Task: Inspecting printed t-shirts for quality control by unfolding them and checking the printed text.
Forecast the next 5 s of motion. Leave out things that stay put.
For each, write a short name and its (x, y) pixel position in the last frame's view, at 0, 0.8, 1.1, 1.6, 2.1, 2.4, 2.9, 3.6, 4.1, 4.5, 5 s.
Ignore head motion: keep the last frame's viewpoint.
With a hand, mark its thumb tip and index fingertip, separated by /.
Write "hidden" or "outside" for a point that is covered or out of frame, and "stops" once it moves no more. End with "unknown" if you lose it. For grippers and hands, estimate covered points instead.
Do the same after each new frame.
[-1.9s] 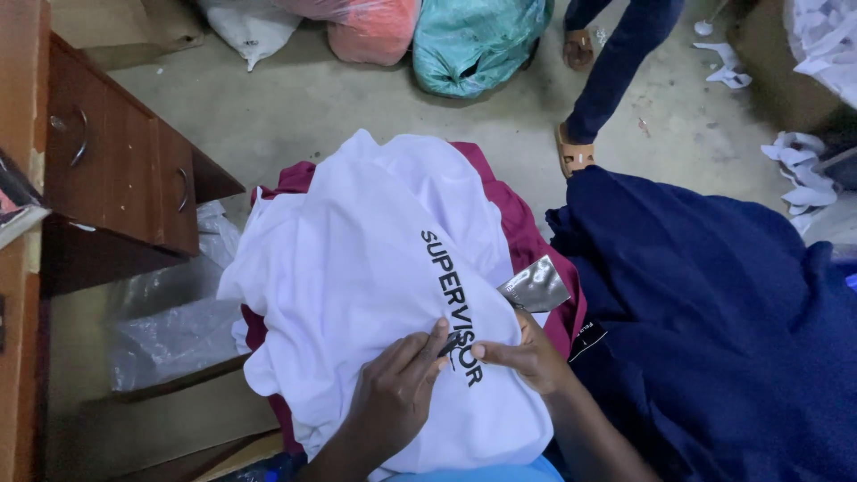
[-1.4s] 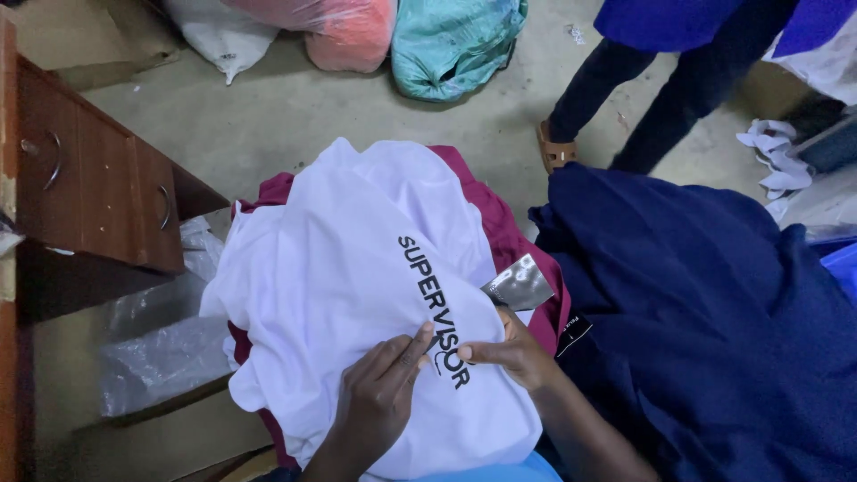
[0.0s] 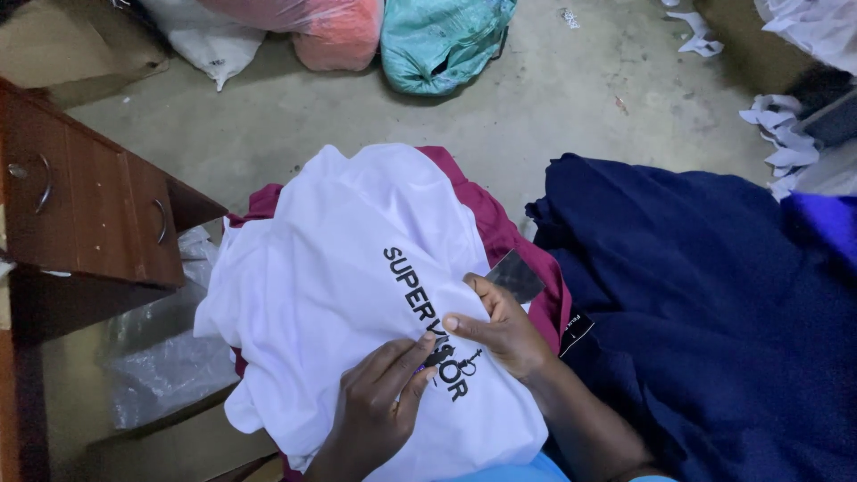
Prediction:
white t-shirt with SUPERVISOR lettering: (370, 312) (371, 315) (372, 317) (374, 313) (370, 311) (370, 309) (371, 309) (372, 312) (361, 334) (366, 320) (366, 313)
small black and purple thread snips: (431, 361) (431, 356) (437, 362) (418, 353) (417, 350) (417, 350) (422, 349) (425, 354) (428, 408) (369, 320) (392, 324)
left hand: (430, 367)/(430, 336) (428, 361)/(430, 334) (434, 365)/(437, 338) (422, 353)/(417, 323) (421, 351)/(416, 321) (421, 351)/(416, 322) (423, 346)/(422, 322) (431, 358)/(426, 327) (426, 414)/(438, 378) (383, 315)/(378, 288) (393, 324)/(392, 299)
right hand: (446, 321)/(454, 302) (451, 314)/(449, 305) (425, 302)/(455, 279) (431, 299)/(452, 283) (430, 298)/(452, 284) (429, 298)/(453, 286) (430, 299)/(454, 287) (436, 292)/(455, 281) (407, 299)/(406, 280) (417, 298)/(413, 265) (420, 291)/(417, 263)

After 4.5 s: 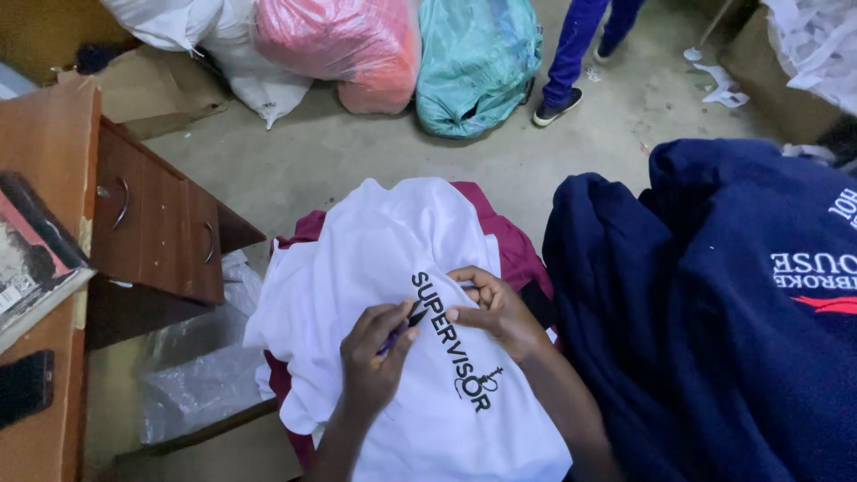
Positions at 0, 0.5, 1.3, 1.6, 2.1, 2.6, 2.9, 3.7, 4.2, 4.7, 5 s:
small black and purple thread snips: (403, 329) (424, 334) (424, 333) (425, 333) (430, 330) (423, 334) (437, 346) (436, 344) (439, 342) (433, 342) (412, 320)
left hand: (415, 326)/(412, 301) (425, 335)/(425, 312) (423, 335)/(423, 310) (424, 336)/(424, 310) (427, 332)/(426, 309) (423, 328)/(426, 308) (435, 347)/(432, 321) (434, 348)/(433, 322) (437, 347)/(435, 320) (434, 339)/(435, 320) (414, 325)/(411, 298)

